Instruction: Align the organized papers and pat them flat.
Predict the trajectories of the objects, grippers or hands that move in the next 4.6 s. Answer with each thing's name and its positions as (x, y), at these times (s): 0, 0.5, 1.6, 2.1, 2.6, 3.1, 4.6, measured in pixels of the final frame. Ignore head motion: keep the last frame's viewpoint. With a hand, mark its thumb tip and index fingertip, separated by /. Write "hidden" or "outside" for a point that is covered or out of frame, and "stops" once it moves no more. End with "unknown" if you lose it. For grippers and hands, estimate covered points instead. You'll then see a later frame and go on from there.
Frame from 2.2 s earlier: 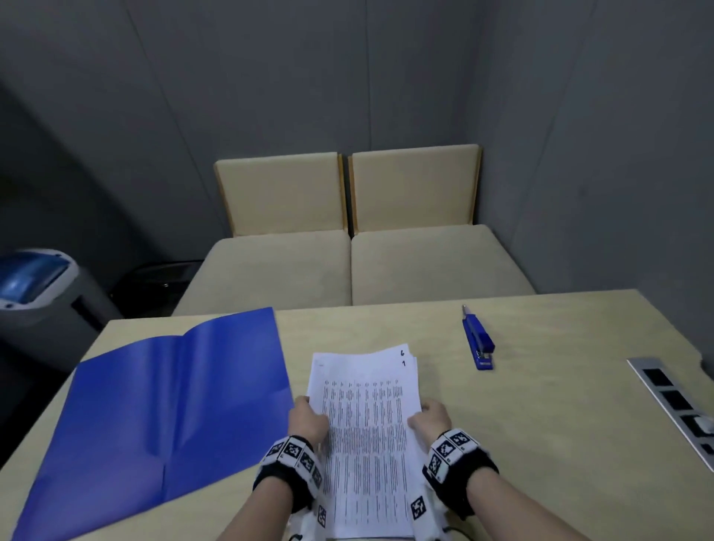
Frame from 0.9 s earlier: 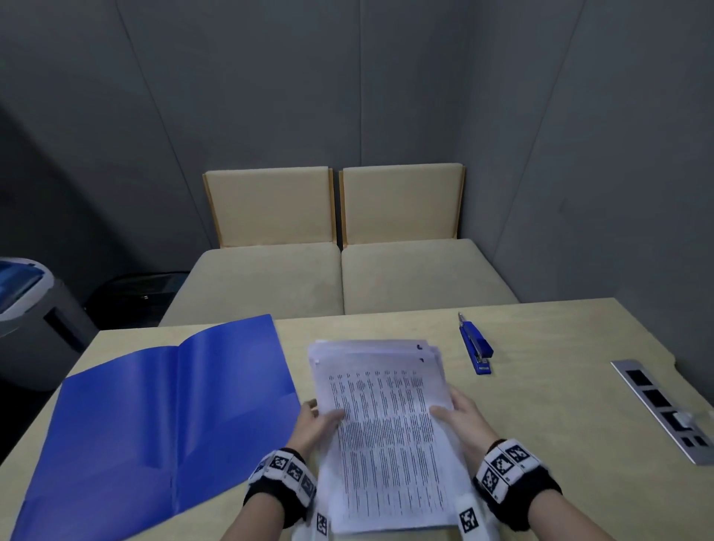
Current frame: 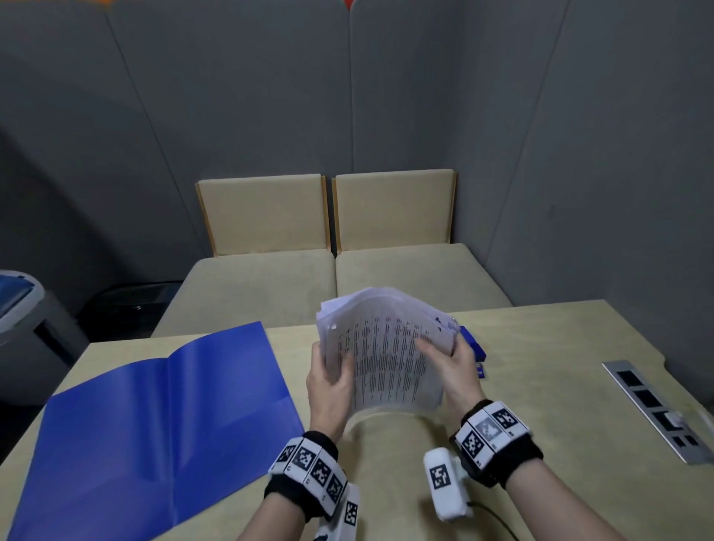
stack of printed papers: (386, 355) (377, 364) (395, 370) (398, 378) (394, 372) (393, 373) (399, 348)
left hand: (348, 352)/(346, 339) (345, 359)/(333, 342) (334, 343)/(303, 320) (334, 365)/(327, 349) (328, 328)/(328, 343) (349, 364)/(333, 354) (363, 336)/(361, 327)
right hand: (418, 342)/(424, 327) (449, 355)/(415, 306) (455, 365)/(449, 351) (451, 375)/(459, 358) (473, 371)/(459, 334) (470, 363)/(458, 346) (422, 346)/(424, 337)

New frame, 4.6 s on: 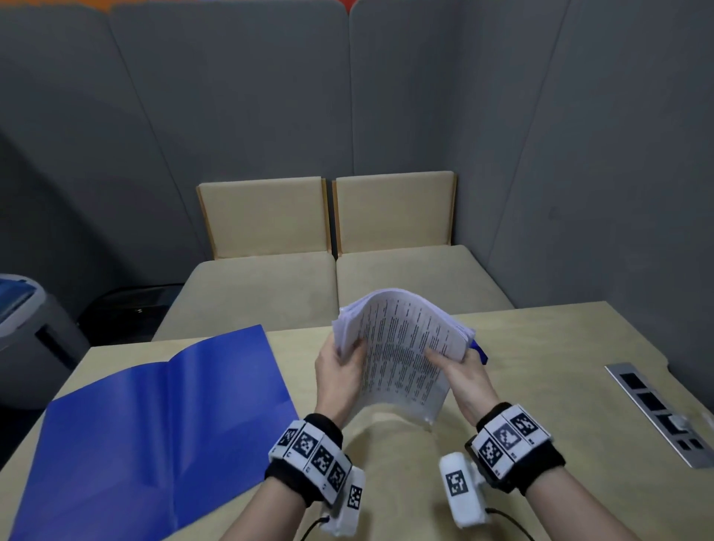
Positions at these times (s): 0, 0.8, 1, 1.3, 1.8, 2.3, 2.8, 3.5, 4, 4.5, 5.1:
stack of printed papers: (399, 351) (390, 371) (390, 371) (389, 377) (391, 372) (391, 358) (394, 360) (397, 369) (390, 386) (400, 386) (392, 374)
left hand: (363, 340)/(361, 331) (317, 341)/(319, 343) (318, 334)/(320, 340) (330, 332)/(331, 335) (342, 328)/(344, 324) (349, 343)/(340, 331) (331, 313)/(343, 329) (368, 327)/(344, 309) (370, 327)/(372, 314) (355, 350)/(333, 350) (338, 357)/(331, 353)
right hand: (423, 349)/(425, 340) (428, 356)/(431, 342) (429, 355)/(427, 343) (432, 355)/(429, 346) (431, 350)/(429, 339) (424, 346)/(438, 323) (448, 342)/(434, 306) (458, 337)/(438, 315) (460, 354)/(447, 336) (448, 356)/(442, 347) (458, 364)/(468, 332)

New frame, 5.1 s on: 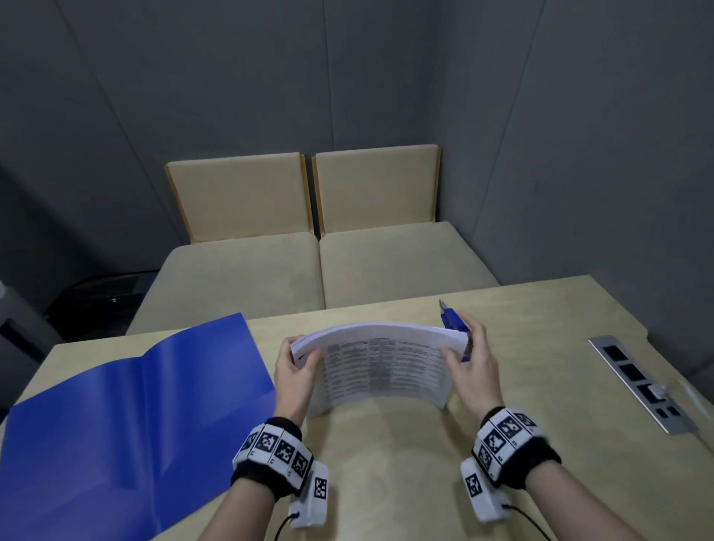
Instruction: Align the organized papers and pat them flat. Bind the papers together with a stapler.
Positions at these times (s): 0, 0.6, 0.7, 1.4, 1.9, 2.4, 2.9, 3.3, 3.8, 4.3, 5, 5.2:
stack of printed papers: (379, 363) (380, 363) (381, 363) (381, 365) (371, 366) (393, 401) (391, 457) (388, 458) (385, 460) (384, 460) (386, 452) (387, 448)
blue stapler: (453, 323) (453, 323) (453, 323) (453, 323) (453, 323) (453, 323) (453, 323) (453, 323) (453, 323) (453, 323) (447, 315) (438, 309)
left hand: (322, 348)/(314, 343) (304, 323)/(311, 344) (305, 322)/(311, 347) (332, 364)/(329, 353) (330, 357)/(331, 345) (325, 342)/(317, 337) (329, 388)/(316, 389) (327, 397)/(330, 401) (330, 387)/(332, 397) (333, 393)/(329, 396) (328, 402)/(326, 399) (329, 401)/(327, 397)
right hand: (447, 348)/(457, 315) (457, 341)/(443, 324) (455, 336)/(444, 327) (455, 334)/(450, 333) (383, 339)/(366, 333) (422, 357)/(414, 339) (422, 439)/(418, 432) (414, 383)/(413, 379) (419, 383)/(411, 382) (422, 382)/(412, 382) (452, 335)/(464, 331) (440, 320)/(445, 324)

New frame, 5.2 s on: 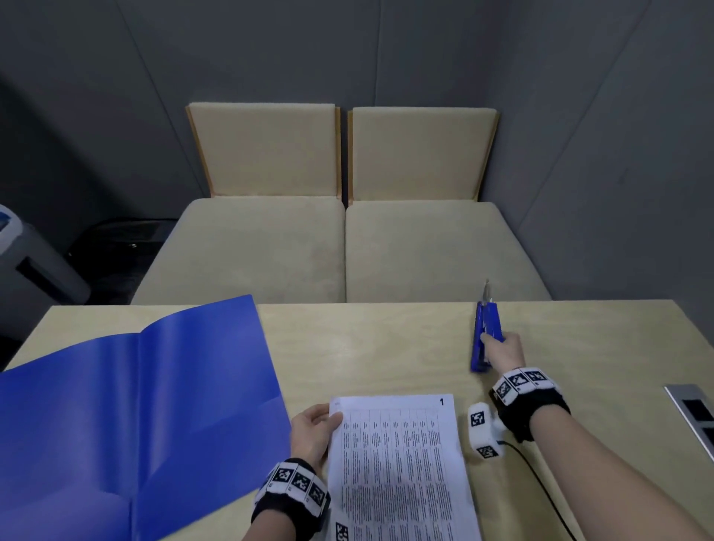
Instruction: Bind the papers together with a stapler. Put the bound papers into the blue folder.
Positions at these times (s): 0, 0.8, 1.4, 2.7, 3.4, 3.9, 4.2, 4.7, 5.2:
stack of printed papers: (402, 486) (397, 500) (402, 497) (396, 499) (390, 499) (381, 484) (369, 484) (331, 471) (389, 423)
blue stapler: (486, 332) (344, 356) (336, 356) (327, 354) (330, 350) (432, 367) (519, 421) (552, 468) (552, 468)
left hand: (340, 419)/(338, 412) (340, 419)/(340, 411) (341, 415)/(339, 410) (341, 409)/(330, 399) (346, 400)/(340, 397) (330, 431)/(326, 410) (316, 430)/(308, 400) (272, 432)/(270, 408) (256, 466)/(224, 410)
right hand: (483, 338)/(487, 343) (337, 350)/(348, 354) (329, 357)/(347, 358) (317, 349)/(332, 364) (321, 347)/(332, 362) (419, 353)/(430, 362) (520, 433)/(531, 430) (387, 493)/(382, 463) (426, 475)/(418, 449)

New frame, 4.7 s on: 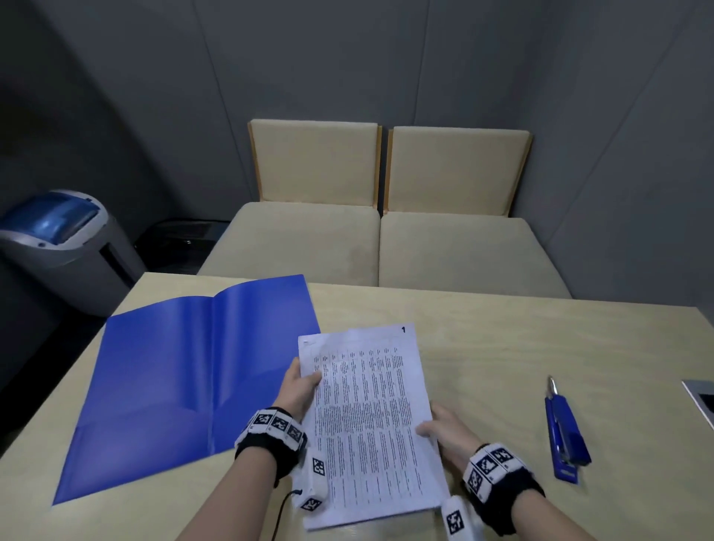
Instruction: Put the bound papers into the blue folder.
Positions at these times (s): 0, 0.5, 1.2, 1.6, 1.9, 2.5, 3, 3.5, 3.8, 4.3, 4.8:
stack of printed papers: (366, 417) (394, 382) (413, 325) (377, 341) (374, 369) (362, 383) (364, 391) (364, 393) (356, 385) stops
blue folder: (211, 374) (218, 374) (313, 398) (310, 399) (314, 394) (314, 394) (318, 389) (321, 390) (313, 380) (321, 378) (334, 391)
left hand: (320, 376)/(319, 359) (305, 403)/(280, 359) (327, 459)/(338, 427) (328, 457)/(337, 439) (352, 474)/(341, 434) (345, 502)/(350, 414) (349, 498)/(355, 414) (348, 498)/(354, 412) (351, 471)/(344, 393) (216, 383)/(197, 394) (319, 352)/(335, 355)
right hand: (415, 432)/(411, 413) (449, 426)/(442, 406) (423, 375)/(422, 369) (417, 392)/(416, 372) (433, 407)/(426, 386) (429, 408)/(419, 389) (435, 404)/(443, 405) (435, 406)/(437, 414) (400, 418)/(414, 389) (393, 429)/(408, 394) (422, 402)/(422, 394)

